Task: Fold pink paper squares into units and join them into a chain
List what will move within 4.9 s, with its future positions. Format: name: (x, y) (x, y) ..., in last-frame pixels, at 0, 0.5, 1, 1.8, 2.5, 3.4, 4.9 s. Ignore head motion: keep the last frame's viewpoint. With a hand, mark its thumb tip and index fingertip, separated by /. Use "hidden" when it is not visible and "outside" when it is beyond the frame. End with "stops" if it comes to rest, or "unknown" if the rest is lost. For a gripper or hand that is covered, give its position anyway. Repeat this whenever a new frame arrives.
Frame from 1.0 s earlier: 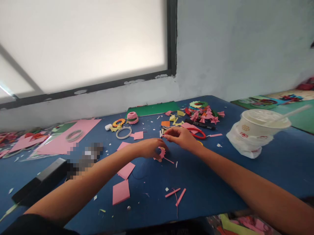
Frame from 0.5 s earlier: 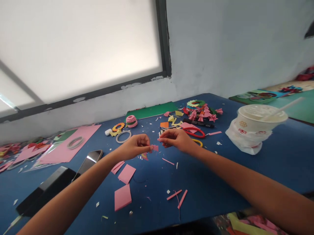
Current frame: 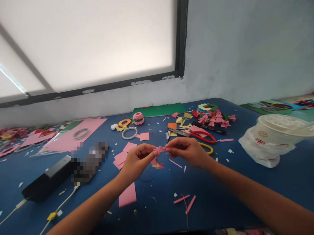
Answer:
folded pink paper chain piece: (159, 151) (160, 156) (161, 157) (160, 159) (161, 159) (163, 169) (158, 192)
left hand: (159, 152)/(159, 151) (161, 160)/(162, 157) (162, 161)/(163, 159) (160, 158)/(163, 157) (160, 163)/(163, 160) (160, 174)/(160, 172) (162, 207)/(160, 196)
right hand: (167, 152)/(166, 150) (163, 157)/(165, 157) (163, 158)/(164, 157) (164, 157)/(164, 156) (165, 162)/(164, 155) (169, 174)/(163, 173) (171, 193)/(165, 193)

